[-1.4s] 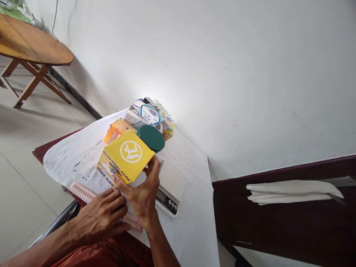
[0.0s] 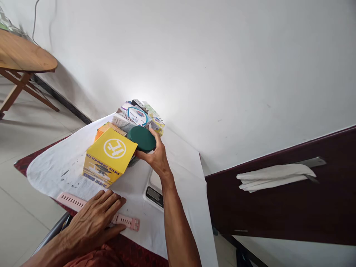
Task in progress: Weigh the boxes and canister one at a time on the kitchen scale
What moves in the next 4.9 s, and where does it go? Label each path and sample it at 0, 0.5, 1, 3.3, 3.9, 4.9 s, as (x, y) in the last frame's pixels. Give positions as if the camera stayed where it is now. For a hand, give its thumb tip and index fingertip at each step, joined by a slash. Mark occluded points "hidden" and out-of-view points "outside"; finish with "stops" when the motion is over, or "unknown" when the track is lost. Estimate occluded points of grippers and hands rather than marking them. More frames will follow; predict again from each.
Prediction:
yellow COME ON box: (110, 157) (110, 157) (110, 157) (110, 157) (110, 157) (197, 168)
green canister: (140, 142) (192, 163) (193, 173) (192, 143) stops
left hand: (126, 220)/(126, 204) (126, 222)/(126, 208) (126, 221)/(126, 207) (121, 212)/(125, 190) (125, 217)/(127, 194) (125, 213)/(124, 207)
right hand: (134, 152)/(149, 128) (190, 165)/(213, 149) (192, 175)/(212, 161) (185, 142)/(198, 144) (124, 161)/(143, 126) (200, 170)/(225, 156)

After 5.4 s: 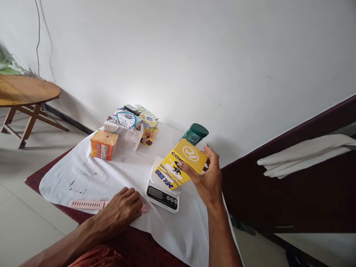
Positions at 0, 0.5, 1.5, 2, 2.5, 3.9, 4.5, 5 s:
yellow COME ON box: (181, 164) (180, 163) (181, 134) (184, 128) hidden (181, 126) stops
small orange box: (104, 145) (104, 145) (104, 145) (104, 145) (104, 145) (121, 148) (181, 164) (179, 163)
left hand: (142, 209)/(139, 214) (156, 190)/(158, 170) (190, 152)/(183, 142) (192, 139)/(188, 129) unknown
right hand: (180, 163)/(201, 146) (212, 170)/(210, 163) (203, 172)/(194, 169) (202, 171)/(192, 169) (198, 170)/(190, 169) (189, 173)/(185, 172) stops

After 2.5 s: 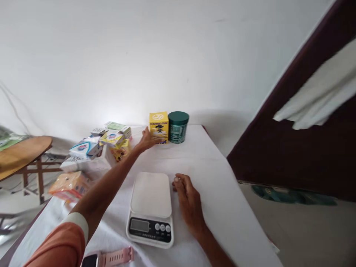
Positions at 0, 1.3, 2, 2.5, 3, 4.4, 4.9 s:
small orange box: (70, 186) (67, 195) (147, 180) (145, 179) (143, 153) (143, 131) (143, 131)
right hand: (177, 178)/(174, 177) (169, 186)/(169, 183) (171, 184)/(170, 183) (171, 184)/(170, 183) (172, 185)/(170, 184) (173, 181)/(170, 183) (171, 181)/(169, 183)

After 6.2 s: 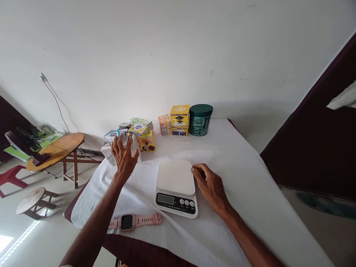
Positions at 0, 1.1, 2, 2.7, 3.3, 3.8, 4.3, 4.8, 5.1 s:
white and blue soap box: (114, 136) (114, 136) (114, 136) (119, 127) (178, 176) (177, 179) (178, 136) (186, 106) (182, 108)
left hand: (136, 150)/(133, 139) (137, 153)/(124, 140) (100, 146)/(92, 138) (117, 131)/(116, 126) (170, 176)/(175, 170) (178, 194)/(179, 167) (180, 145)/(177, 131) (189, 110)/(185, 102) (206, 138)/(198, 117)

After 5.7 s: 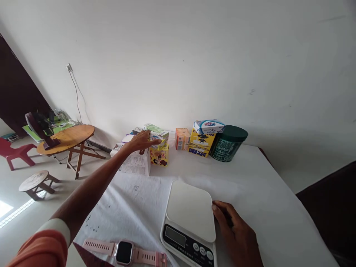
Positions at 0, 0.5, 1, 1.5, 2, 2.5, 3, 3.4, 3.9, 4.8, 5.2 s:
white and yellow soap box: (157, 138) (157, 135) (192, 207) (194, 212) (193, 212) (212, 144) (217, 117) (227, 111) (242, 127) (241, 131) (237, 129)
left hand: (160, 141)/(151, 136) (160, 143)/(152, 129) (193, 225)/(197, 187) (202, 248)/(200, 190) (197, 229)/(200, 188) (226, 160)/(215, 131) (235, 125)/(218, 108) (246, 119)/(231, 101) (256, 136)/(248, 120) (254, 141)/(257, 124) (186, 209)/(191, 183)
right hand: (214, 206)/(211, 206) (215, 205)/(211, 206) (216, 204)/(211, 205) (218, 204)/(212, 206) (219, 205)/(213, 207) (221, 207)/(215, 209) (223, 206)/(217, 210) (222, 205)/(216, 208) (222, 207)/(216, 208) (224, 207)/(216, 209) (215, 208)/(212, 206)

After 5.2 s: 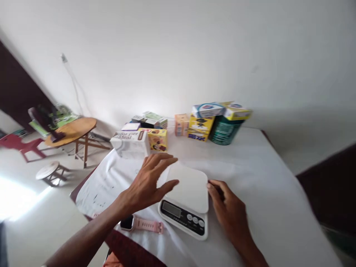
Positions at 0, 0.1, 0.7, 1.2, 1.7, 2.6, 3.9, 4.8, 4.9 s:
white Super Meal box: (131, 143) (131, 143) (131, 143) (130, 145) (136, 143) (198, 172) (248, 142) (241, 142) (241, 142)
left hand: (179, 184)/(183, 161) (131, 173)/(129, 157) (126, 157)/(121, 147) (142, 144)/(141, 135) (136, 147)/(138, 130) (187, 190)/(201, 149) (241, 142)/(239, 123) (153, 140)/(157, 133) (153, 139)/(157, 133)
right hand: (209, 185)/(207, 184) (206, 184)/(206, 184) (200, 186)/(204, 187) (205, 183)/(204, 185) (209, 181)/(206, 183) (219, 183)/(215, 191) (217, 186)/(211, 183) (210, 183)/(207, 183) (211, 183)/(207, 183)

